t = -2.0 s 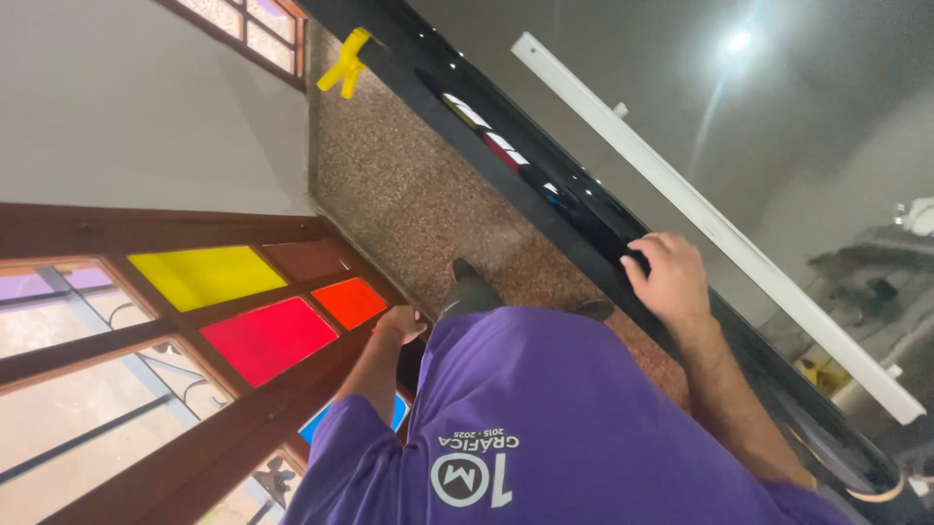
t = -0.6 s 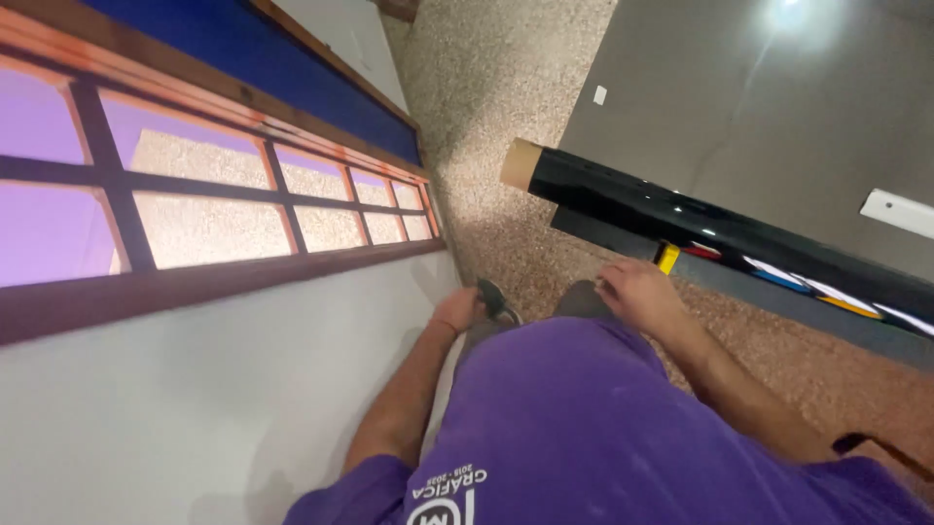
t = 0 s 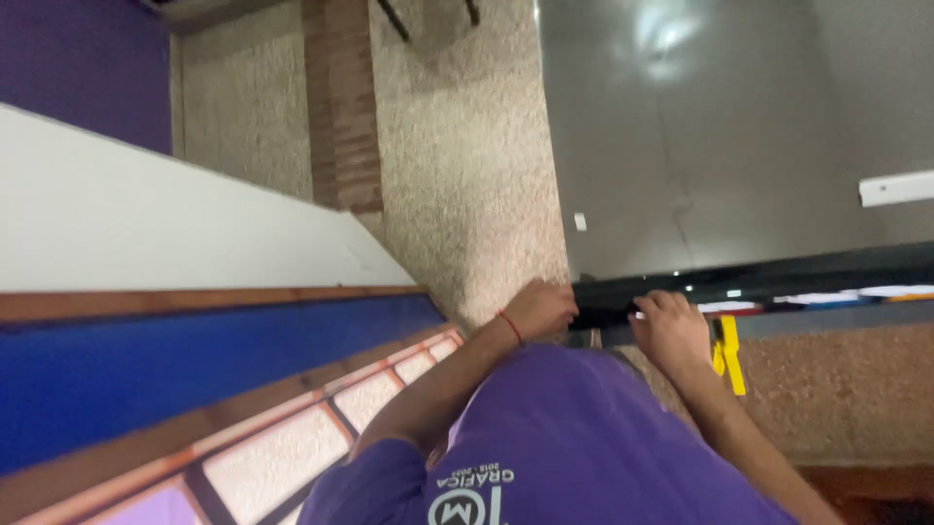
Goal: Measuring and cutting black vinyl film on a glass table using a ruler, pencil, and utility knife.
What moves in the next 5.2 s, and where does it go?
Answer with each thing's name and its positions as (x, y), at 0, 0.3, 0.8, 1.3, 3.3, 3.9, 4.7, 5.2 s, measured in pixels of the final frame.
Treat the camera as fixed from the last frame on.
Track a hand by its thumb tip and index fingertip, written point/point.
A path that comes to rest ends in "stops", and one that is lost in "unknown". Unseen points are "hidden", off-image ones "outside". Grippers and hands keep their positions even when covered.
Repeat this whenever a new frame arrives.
orange and black utility knife: hidden hidden hidden hidden outside outside (422, 8) (465, 152)
roll of black vinyl film: (759, 287) (727, 277) (710, 225) stops
left hand: (573, 322)/(574, 317) (561, 322)/(566, 319) (461, 185)/(469, 183) (341, 170)/(340, 174) outside outside outside (478, 103)/(484, 113)
right hand: (632, 319)/(636, 303) (636, 309)/(643, 299) (526, 234)/(540, 233) (496, 23)/(504, 13) outside outside (404, 3)/(423, 14) (452, 136)/(467, 158)

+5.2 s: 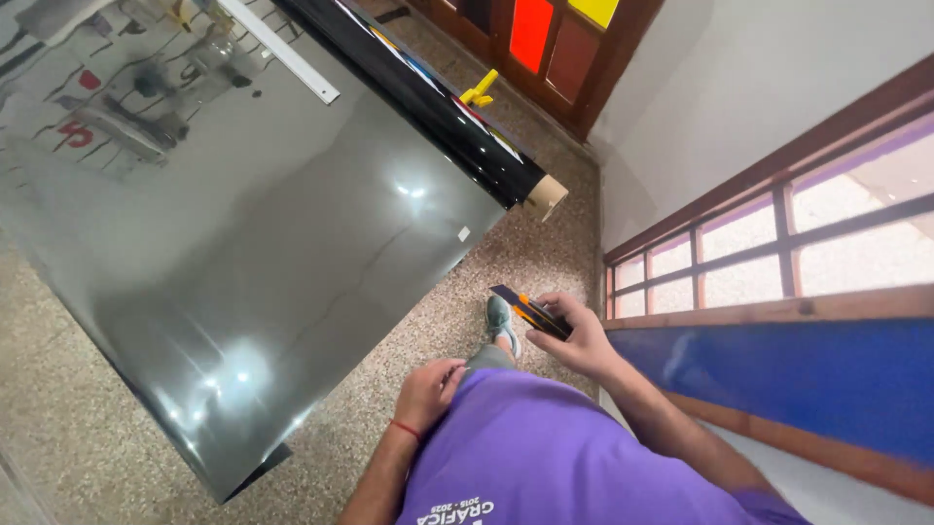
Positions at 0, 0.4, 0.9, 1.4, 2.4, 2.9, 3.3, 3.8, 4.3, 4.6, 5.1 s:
orange and black utility knife: (531, 312) (604, 151) (622, 153) (573, 75) outside outside outside outside outside outside outside
long silver metal ruler: (277, 48) (277, 48) (277, 48) (277, 48) (277, 48) (277, 48) (277, 48) (277, 48) outside outside outside
roll of black vinyl film: (416, 95) (416, 95) (419, 88) (402, 56) outside outside outside (420, 111) stops
left hand: (463, 371)/(465, 364) (525, 226)/(520, 219) (554, 183)/(525, 173) (542, 159)/(513, 161) outside outside outside outside/(260, 8) outside/(265, 17) outside/(259, 20) outside/(255, 16)
right hand: (527, 335)/(534, 308) (598, 168)/(608, 158) (636, 159)/(632, 148) (586, 82)/(582, 74) outside outside outside outside outside outside outside

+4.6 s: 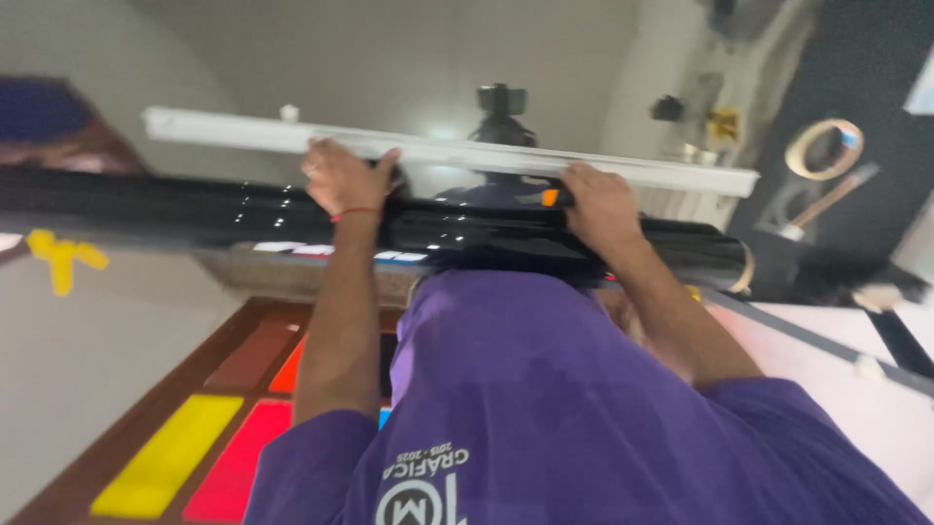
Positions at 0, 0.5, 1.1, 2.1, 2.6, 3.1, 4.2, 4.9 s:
orange and black utility knife: (553, 198) (586, 198) (421, 134) (306, 123) (305, 123) (376, 130) (510, 142) (603, 148)
long silver metal ruler: (460, 153) (445, 160) (451, 147) (436, 141) (437, 145) (434, 144) (394, 146) (390, 147)
left hand: (397, 156)/(322, 141) (399, 151)/(318, 139) (425, 150)/(316, 137) (421, 144)/(328, 125) (422, 143)/(330, 125) (421, 148)/(323, 132) (510, 157)/(418, 146) (515, 161)/(418, 147)
right hand: (568, 202)/(563, 177) (603, 202)/(603, 177) (442, 149)/(420, 120) (333, 133)/(307, 106) (336, 135)/(305, 108) (410, 139)/(380, 117) (541, 149)/(507, 133) (640, 156)/(600, 139)

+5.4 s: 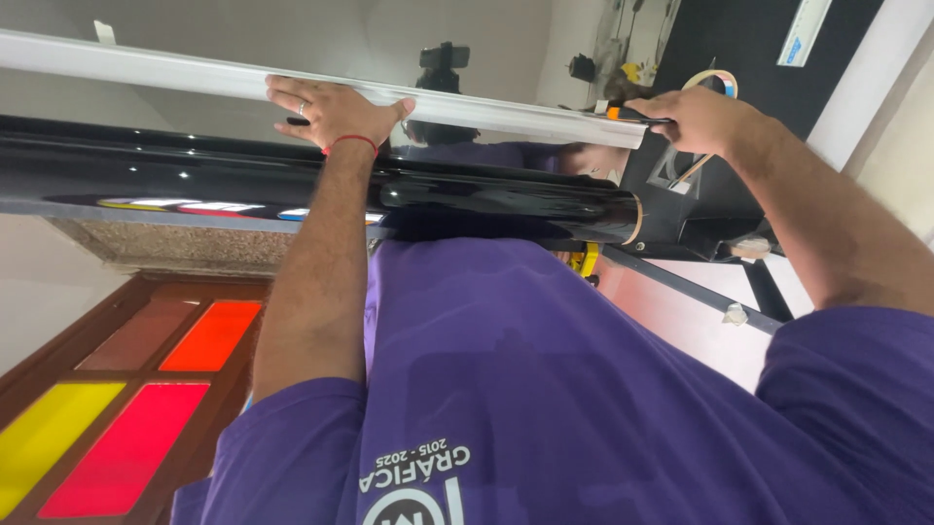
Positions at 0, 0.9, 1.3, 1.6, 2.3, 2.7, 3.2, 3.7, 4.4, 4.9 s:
orange and black utility knife: (625, 114) (705, 121) (684, 82) (674, 76) (734, 63) (690, 86) (532, 230) (539, 229) (558, 229) (483, 116)
long silver metal ruler: (299, 89) (310, 87) (301, 86) (298, 89) (339, 86) (346, 82) (355, 81) (355, 81) (355, 81) (406, 79)
roll of black vinyl film: (292, 184) (292, 184) (292, 184) (292, 184) (292, 184) (292, 184) (267, 167) (259, 166) (270, 163) (302, 170)
glossy dark vinyl sheet: (336, 36) (336, 36) (336, 40) (351, 43) (408, 26) outside stops
left hand: (417, 107)/(300, 86) (419, 107)/(301, 85) (418, 108)/(302, 87) (418, 108)/(302, 89) (416, 104)/(308, 86) (414, 111)/(298, 78) (338, 231)/(350, 148) (333, 220)/(350, 154) (349, 222)/(365, 153) (303, 136)/(240, 77)
right hand: (665, 125)/(626, 101) (762, 140)/(715, 108) (649, 97)/(663, 104) (632, 81)/(643, 101) (710, 34)/(737, 54) (657, 89)/(672, 97) (514, 247)/(536, 197) (550, 230)/(549, 187) (558, 248)/(562, 187) (487, 120)/(485, 95)

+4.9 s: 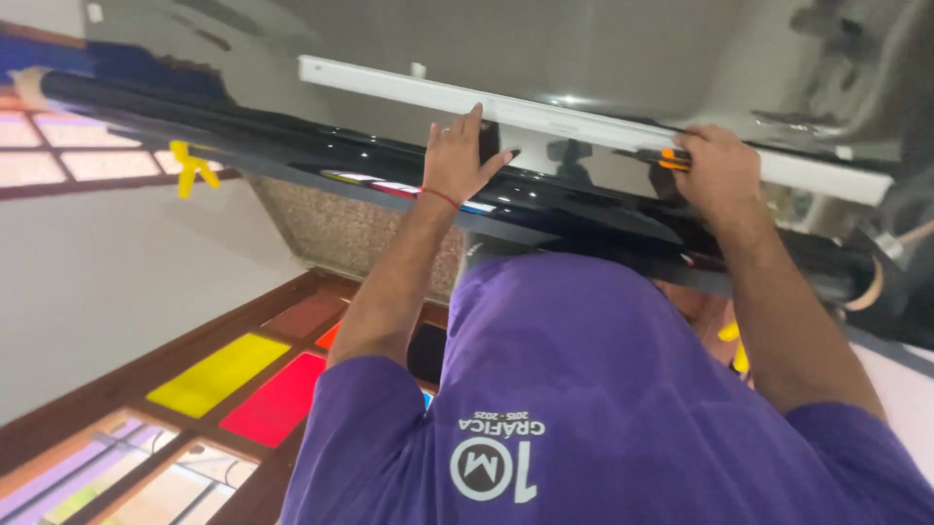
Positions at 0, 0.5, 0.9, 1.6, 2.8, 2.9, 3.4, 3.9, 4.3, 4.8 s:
orange and black utility knife: (670, 159) (691, 132) (677, 144) (492, 117) (398, 85) (397, 84) (399, 86) (421, 59) (467, 83) (446, 91)
long silver metal ruler: (591, 128) (547, 116) (579, 128) (435, 103) (361, 79) (358, 78) (345, 77) (324, 66) (321, 68) (314, 68)
left hand: (510, 155)/(478, 105) (384, 91)/(340, 63) (368, 78)/(319, 51) (203, 57)/(150, 29) (157, 38)/(116, 16) (153, 37)/(115, 14) (129, 27)/(113, 12) (124, 26)/(99, 0) (108, 12)/outside (102, 9)/outside
right hand: (673, 164)/(676, 140) (677, 136)/(692, 138) (677, 142)/(675, 127) (508, 121)/(488, 91) (407, 80)/(394, 62) (406, 82)/(396, 61) (404, 79)/(395, 64) (427, 63)/(414, 40) (477, 89)/(467, 66) (462, 91)/(449, 72)

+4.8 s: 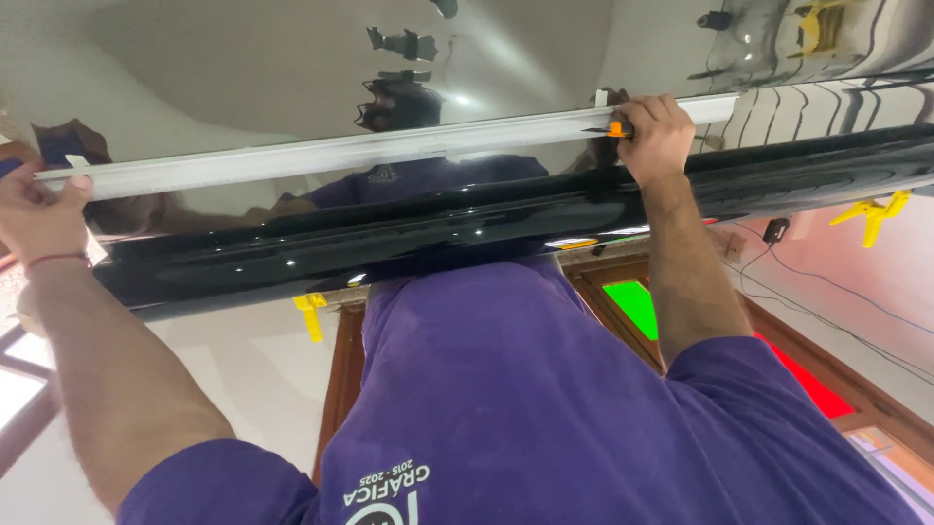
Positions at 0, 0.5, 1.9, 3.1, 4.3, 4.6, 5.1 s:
orange and black utility knife: (616, 130) (613, 130) (755, 215) (746, 135) (675, 35) (645, 97) (628, 116)
long silver metal ruler: (409, 144) (406, 146) (428, 146) stops
roll of black vinyl film: (511, 219) (511, 219) (505, 198) (500, 214) (493, 222) stops
glossy dark vinyl sheet: (467, 58) (467, 58) (467, 58) (467, 58) (468, 79) (473, 75) (451, 79)
left hand: (84, 170)/(39, 161) (85, 169)/(40, 163) (294, 290)/(286, 233) (346, 267)/(288, 205) (292, 90)/(199, 53) (293, 86)/(191, 58) (275, 100)/(171, 69)
right hand: (636, 125)/(619, 110) (633, 128)/(618, 110) (761, 176)/(745, 188) (734, 124)/(745, 121) (654, 36)/(679, 21) (636, 94)/(637, 69) (620, 113)/(614, 96)

